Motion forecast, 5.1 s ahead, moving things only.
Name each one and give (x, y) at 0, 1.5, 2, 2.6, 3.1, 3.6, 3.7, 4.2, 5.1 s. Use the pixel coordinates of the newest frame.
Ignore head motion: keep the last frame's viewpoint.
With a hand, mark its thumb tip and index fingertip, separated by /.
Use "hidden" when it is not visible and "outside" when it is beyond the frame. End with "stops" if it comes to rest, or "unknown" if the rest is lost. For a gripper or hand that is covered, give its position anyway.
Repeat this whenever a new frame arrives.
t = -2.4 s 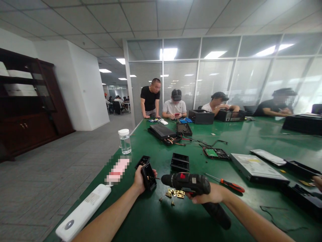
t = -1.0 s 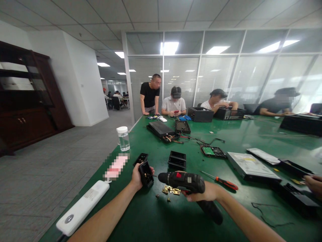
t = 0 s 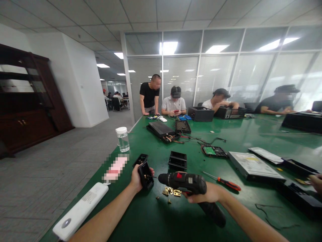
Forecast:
right hand: (195, 202)/(186, 197) (193, 204)/(186, 197) (194, 205)/(186, 198) (194, 205)/(179, 179) (195, 205)/(180, 178) (194, 201)/(186, 198) stops

